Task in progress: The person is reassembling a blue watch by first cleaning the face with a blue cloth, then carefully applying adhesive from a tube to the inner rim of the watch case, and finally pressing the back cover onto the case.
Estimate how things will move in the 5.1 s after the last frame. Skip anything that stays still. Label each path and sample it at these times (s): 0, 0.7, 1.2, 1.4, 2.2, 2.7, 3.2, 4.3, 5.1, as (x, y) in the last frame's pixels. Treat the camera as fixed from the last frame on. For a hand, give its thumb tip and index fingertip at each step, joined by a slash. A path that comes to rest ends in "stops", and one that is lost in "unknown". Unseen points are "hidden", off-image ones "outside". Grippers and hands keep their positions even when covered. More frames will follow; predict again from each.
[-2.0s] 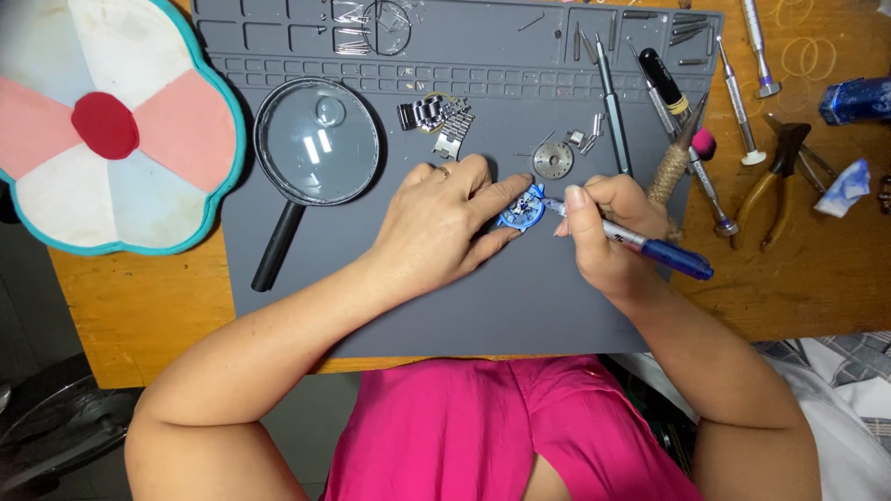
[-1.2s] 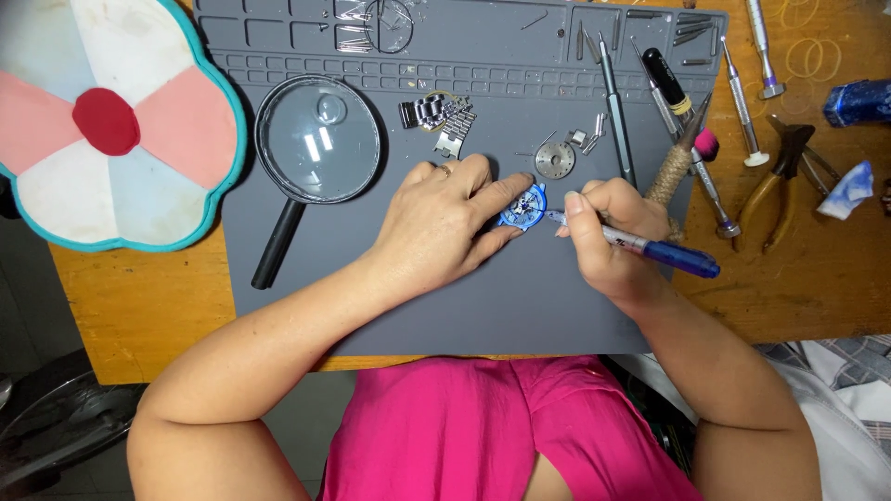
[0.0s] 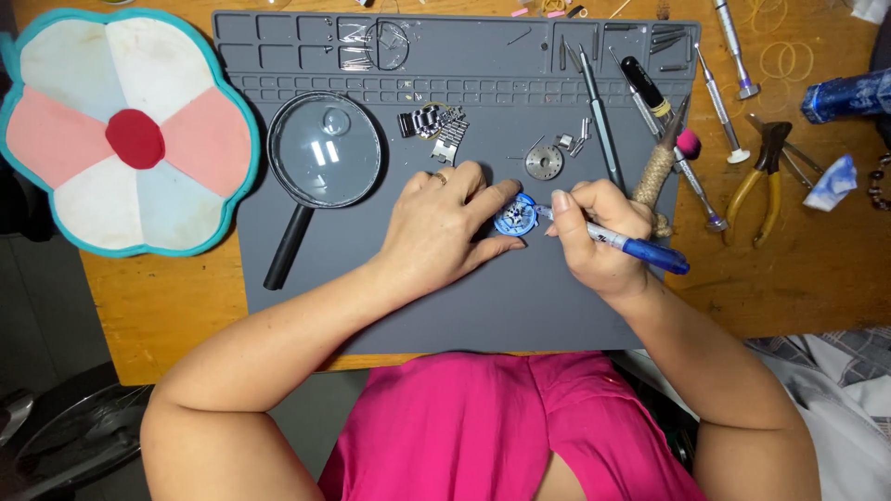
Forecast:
blue and white marker pen: (613, 239) (609, 244) (613, 240) (604, 241) (604, 240) (608, 240) (618, 240) (700, 343) (657, 360)
small blue marker cap: hidden hidden hidden hidden hidden hidden hidden (479, 305) (511, 272)
left hand: (516, 244)/(514, 187) (516, 245)/(509, 186) (515, 260)/(510, 185) (501, 247)/(509, 195) (501, 243)/(509, 194) (506, 242)/(508, 190) (506, 247)/(507, 176) (496, 334)/(504, 279) (497, 261)/(521, 264)
right hand: (560, 185)/(562, 218) (555, 192)/(562, 228) (562, 190)/(567, 221) (553, 191)/(558, 222) (549, 191)/(555, 225) (552, 194)/(559, 228) (556, 197)/(564, 231) (686, 327)/(677, 298) (626, 344)/(638, 335)

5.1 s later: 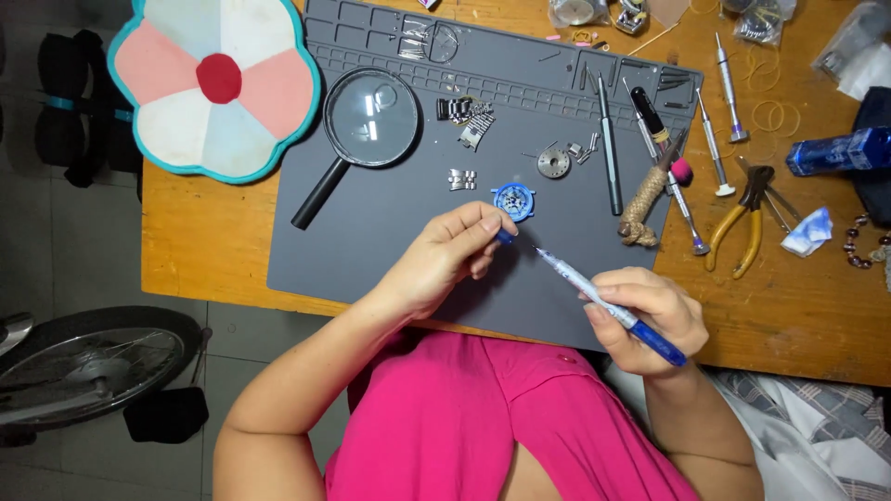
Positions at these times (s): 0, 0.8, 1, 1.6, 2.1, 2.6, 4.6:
blue and white marker pen: (613, 309) (696, 276) (720, 259) (686, 251) stops
small blue marker cap: (504, 237) (639, 217) (734, 210) (707, 202) stops
small clear plastic bag: hidden outside outside outside outside (530, 76) outside
left hand: (493, 217)/(513, 226) (564, 244)/(592, 182) (450, 109)/(460, 81) (446, 122)/(454, 108) (447, 114)/(452, 101) (481, 147)/(494, 122) (482, 158)/(488, 150)
right hand: (590, 301)/(601, 294) (672, 277)/(683, 267) (730, 299)/(714, 237) outside outside (510, 138)/(507, 128) unknown

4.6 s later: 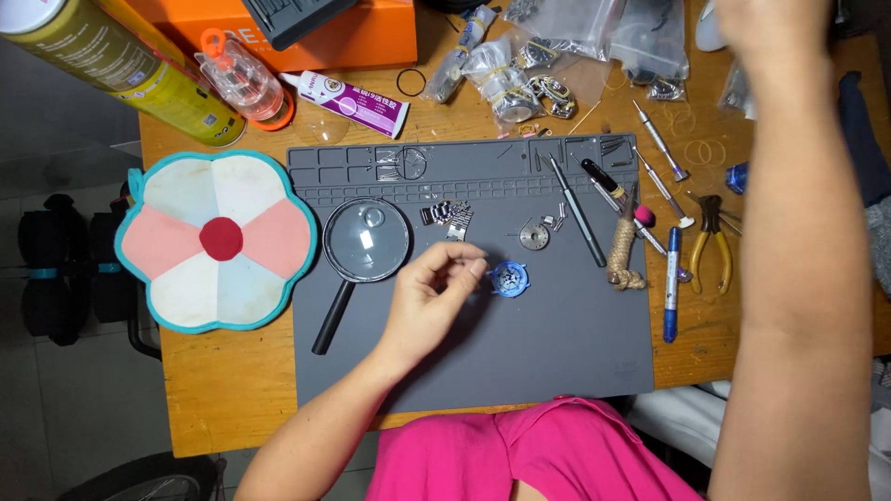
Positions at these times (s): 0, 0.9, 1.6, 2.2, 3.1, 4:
blue watch case: (510, 278) (510, 278) (510, 278) (511, 284) (645, 264) (527, 280)
clear zip bag containing a watch: hidden (560, 326) (512, 334) (422, 311) (565, 230) (652, 146)
left hand: (479, 265)/(482, 255) (532, 361)/(515, 402) (553, 412)/(505, 320) (471, 328)/(451, 295) (604, 265)/(602, 212) (529, 309)/(530, 261)

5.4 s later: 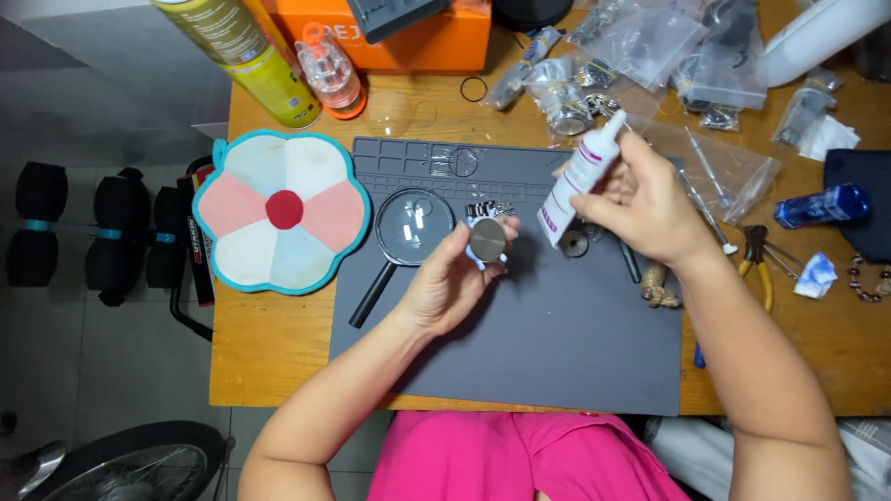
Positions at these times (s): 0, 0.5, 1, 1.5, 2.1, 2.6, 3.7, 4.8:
blue watch case: (487, 241) (589, 283) (575, 300) (573, 296) (582, 302) (549, 257) (557, 247) (576, 251)
white and purple adhesive tube: (575, 188) (605, 269) (594, 283) (593, 270) (579, 260) (547, 303) (545, 298) (554, 311)
white pointed tube cap: (614, 124) (656, 224) (635, 247) (634, 238) (624, 238) (566, 301) (563, 296) (586, 290)
left hand: (470, 226)/(509, 218) (586, 310)/(603, 284) (575, 325)/(586, 306) (570, 313)/(586, 303) (575, 317)/(586, 304) (525, 246)/(569, 246) (550, 247)/(568, 241) (575, 249)/(588, 238)
right hand: (569, 200)/(579, 147) (604, 275)/(598, 221) (616, 248)/(615, 247) (624, 249)/(620, 234) (623, 252)/(618, 236) (566, 314)/(566, 296) (558, 319)/(560, 302) (584, 307)/(571, 300)

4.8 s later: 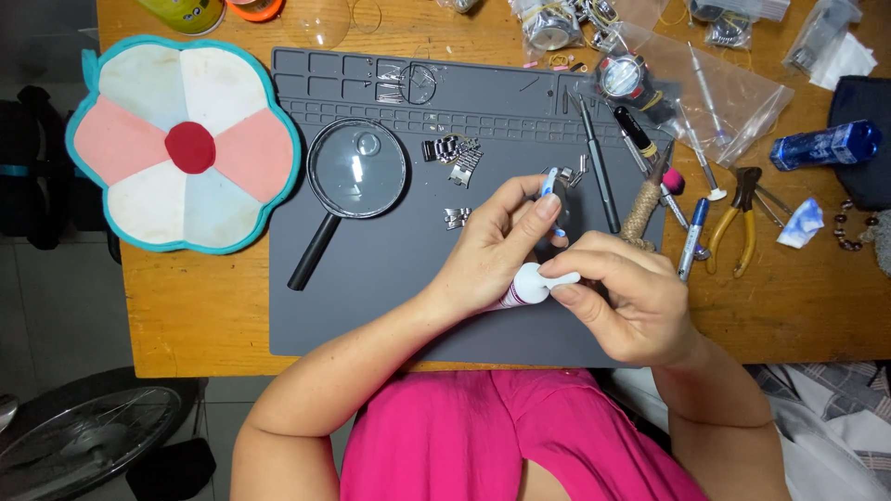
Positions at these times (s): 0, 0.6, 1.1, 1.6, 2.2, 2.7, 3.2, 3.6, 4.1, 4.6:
blue watch case: (551, 202) (550, 201) (548, 203) (552, 241) (561, 241) (571, 244) (568, 240) stops
white and purple adhesive tube: (521, 288) (519, 289) (492, 287) (493, 303) stops
white pointed tube cap: (562, 280) (576, 265) (625, 222) (607, 240) (613, 237) (605, 242) (601, 241) (602, 240) (606, 238) (601, 230)
left hand: (550, 203)/(567, 186) (546, 202)/(559, 190) (527, 198)/(566, 183) (543, 257)/(574, 214) (539, 258)/(570, 222) (558, 256)/(590, 213) (554, 255)/(584, 213) (542, 255)/(569, 219) (549, 255)/(575, 217) (548, 255)/(576, 217)
right hand: (557, 279)/(542, 269) (560, 280)/(555, 238) (617, 230)/(617, 201) (602, 245)/(610, 223) (619, 234)/(618, 223) (608, 237)/(610, 230) (601, 238)/(608, 231) (597, 239)/(609, 231) (603, 236)/(615, 228) (607, 228)/(616, 222)

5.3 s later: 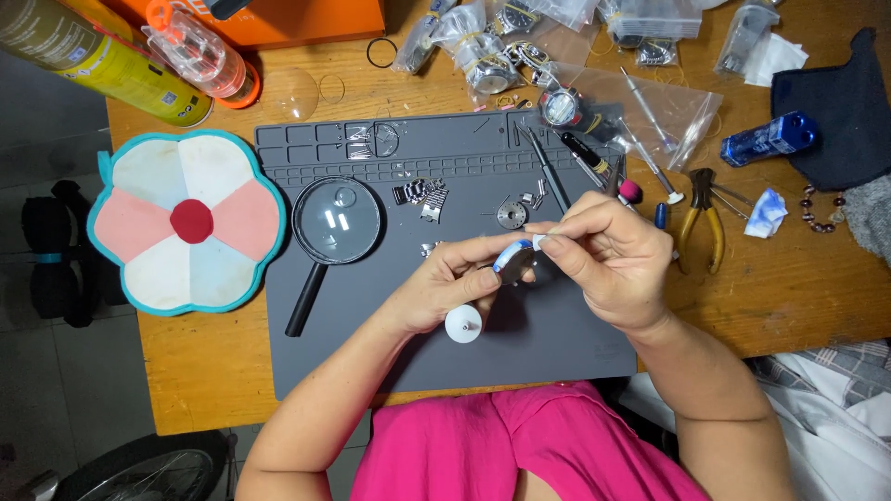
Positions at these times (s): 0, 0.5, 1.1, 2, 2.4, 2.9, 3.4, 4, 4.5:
blue watch case: (515, 262) (515, 260) (513, 257) (511, 252) (508, 244) (505, 241) stops
white and purple adhesive tube: (464, 323) (464, 324) (463, 322) (457, 320) (456, 315) stops
white pointed tube cap: (540, 242) (537, 240) (541, 235) (542, 235) (542, 231) (539, 237) (536, 243) (520, 260) (513, 278)
left hand: (500, 276)/(527, 237) (497, 274)/(531, 233) (496, 271)/(533, 228) (495, 271)/(523, 219) (491, 262)/(517, 213) (486, 257)/(511, 211) (483, 252)/(507, 201) (491, 258)/(500, 200) (498, 266)/(501, 206)
right hand: (544, 235)/(553, 231) (546, 236)/(555, 232) (551, 230)/(557, 228) (548, 230)/(557, 233) (543, 228)/(556, 230) (540, 233)/(552, 232) (537, 238)/(549, 239) (516, 257)/(528, 259) (512, 272)/(524, 274)

